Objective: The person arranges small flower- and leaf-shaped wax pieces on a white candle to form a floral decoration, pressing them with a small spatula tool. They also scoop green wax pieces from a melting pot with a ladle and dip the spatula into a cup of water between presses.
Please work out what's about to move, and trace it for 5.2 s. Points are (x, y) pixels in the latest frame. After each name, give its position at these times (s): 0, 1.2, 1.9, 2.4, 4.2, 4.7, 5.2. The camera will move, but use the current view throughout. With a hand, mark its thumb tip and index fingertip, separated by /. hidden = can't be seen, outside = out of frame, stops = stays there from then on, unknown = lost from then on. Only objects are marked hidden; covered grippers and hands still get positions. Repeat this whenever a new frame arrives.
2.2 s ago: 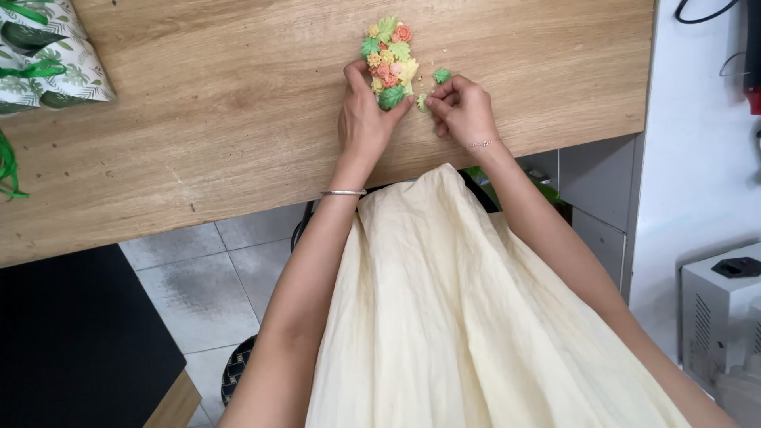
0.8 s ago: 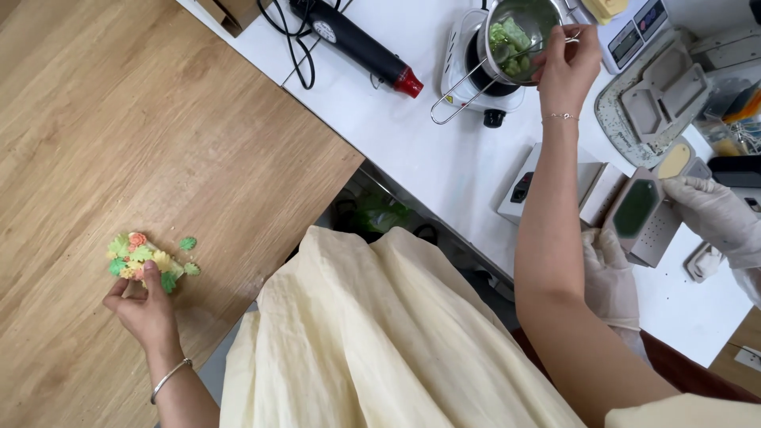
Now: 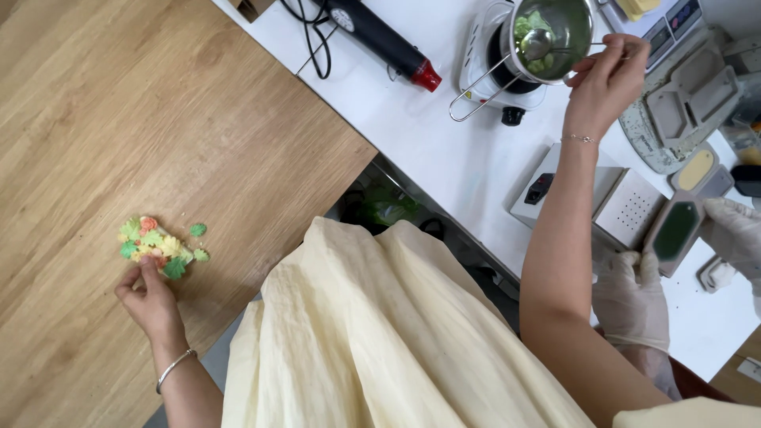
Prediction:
candle decorated with wax flowers: (153, 246) (65, 305) (71, 300) (73, 297) (115, 287) (77, 339) (59, 369)
small metal ladle spoon: (559, 49) (213, 218) (209, 223) (206, 227) hidden hidden hidden
small bright green wax leaf: (197, 229) (197, 229) (197, 229) (197, 229) (197, 229) (226, 215) (228, 226)
small pale green wax leaf: (201, 254) (201, 254) (201, 254) (201, 254) (201, 254) (201, 254) (224, 263)
left hand: (146, 258)/(139, 271) (191, 253)/(187, 259) (198, 250)/(192, 259) (200, 248)/(193, 257) (228, 241)/(192, 251) (217, 252)/(184, 264) (242, 251)/(229, 258)
right hand: (621, 39)/(603, 44) (226, 190)/(228, 192) (220, 202)/(220, 201) (215, 210)/(216, 206) unknown

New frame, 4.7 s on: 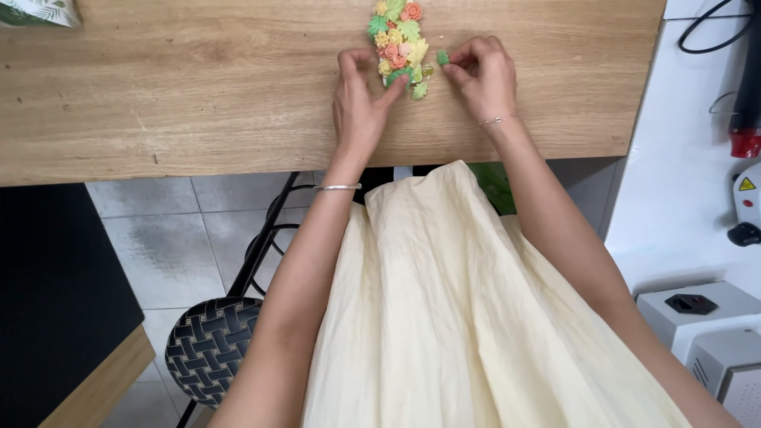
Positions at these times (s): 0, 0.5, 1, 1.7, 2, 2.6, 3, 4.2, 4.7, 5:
candle decorated with wax flowers: (398, 42) (351, 51) stops
small bright green wax leaf: (442, 58) (432, 68) (416, 26) (405, 53) (396, 60) stops
small pale green wax leaf: (419, 90) (416, 93) (417, 92) (399, 77) (394, 67) (392, 67) (395, 67) (385, 67) stops
left hand: (406, 80)/(368, 60) (422, 101)/(400, 94) (421, 88)/(409, 101) (400, 79)/(398, 84) (392, 73)/(386, 79) (385, 74)/(380, 81) (386, 73)/(382, 79) (376, 75)/(358, 79) (376, 74)/(355, 74) (377, 73)/(340, 67)
right hand: (448, 67)/(456, 60) (442, 64)/(438, 55) (425, 20)/(423, 16) (416, 49)/(414, 46) (406, 54)/(404, 52) (404, 51)/(402, 51) (404, 50)/(403, 50) (397, 53)/(399, 54) stops

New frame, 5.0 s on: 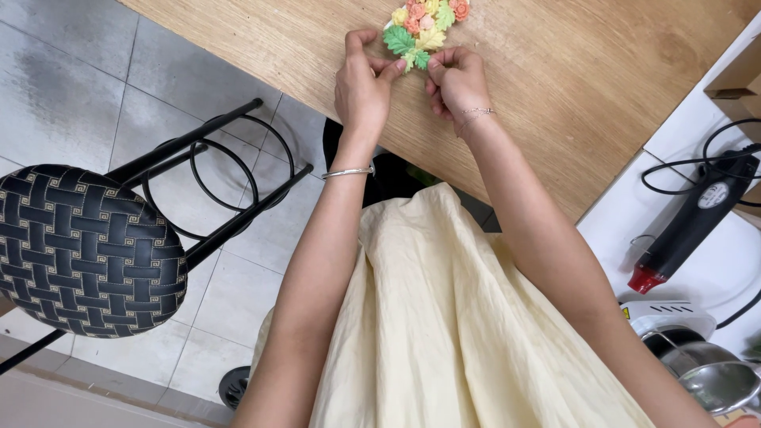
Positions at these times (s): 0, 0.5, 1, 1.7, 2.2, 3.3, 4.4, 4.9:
small bright green wax leaf: (421, 59) (423, 60) (422, 61) (423, 61) (423, 60) (452, 72) (454, 97) (454, 97)
left hand: (403, 62)/(372, 34) (404, 65)/(381, 9) (405, 66)/(389, 17) (405, 65)/(389, 17) (405, 64)/(389, 16) (408, 65)/(390, 21) stops
right hand: (430, 61)/(432, 61) (433, 60)/(433, 63) (433, 61)/(433, 63) (432, 60)/(433, 63) (433, 58)/(433, 62) (458, 64)/(459, 73) (459, 90)/(463, 96) (458, 90)/(463, 96)

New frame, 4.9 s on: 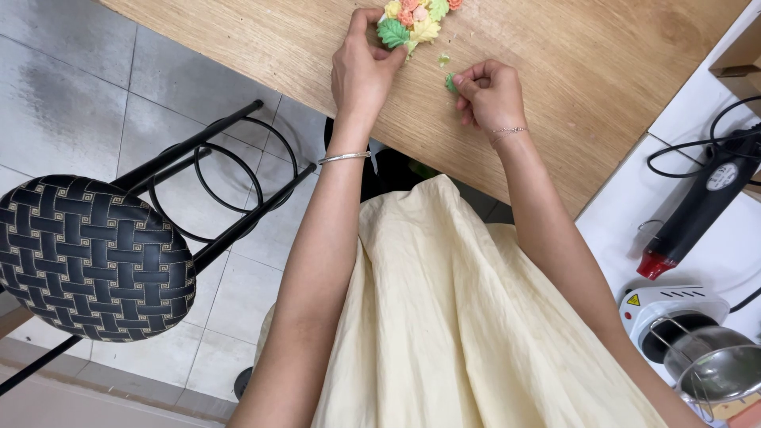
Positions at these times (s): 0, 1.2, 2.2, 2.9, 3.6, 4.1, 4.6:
candle decorated with wax flowers: (415, 17) outside stops
small bright green wax leaf: (451, 83) (457, 83) (507, 114) outside (744, 384) outside (532, 115)
small pale green wax leaf: (410, 48) (497, 115) stops
left hand: (406, 49)/(380, 14) (375, 71)/(360, 44) (527, 127)/(510, 113) outside (648, 198)/(649, 188) (550, 161)/(546, 149) (496, 63)/(494, 19)
right hand: (455, 76)/(461, 82) (645, 169)/(614, 184) outside outside outside outside (554, 122)/(549, 124)

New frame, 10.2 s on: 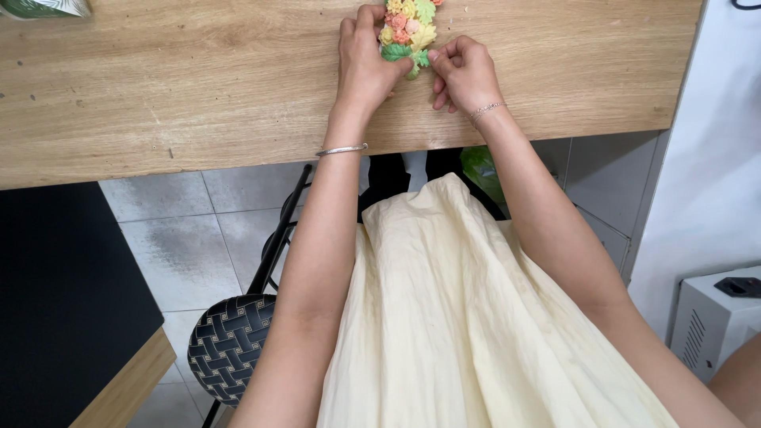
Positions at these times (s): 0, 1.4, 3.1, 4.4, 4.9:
left hand: (404, 62)/(384, 13) (407, 63)/(385, 15) (405, 63)/(384, 15) (403, 56)/(382, 12) (385, 109)/(357, 75)
right hand: (430, 53)/(437, 62) (430, 53)/(438, 62) (429, 55)/(436, 64) (437, 46)/(437, 60) (477, 47)/(472, 57)

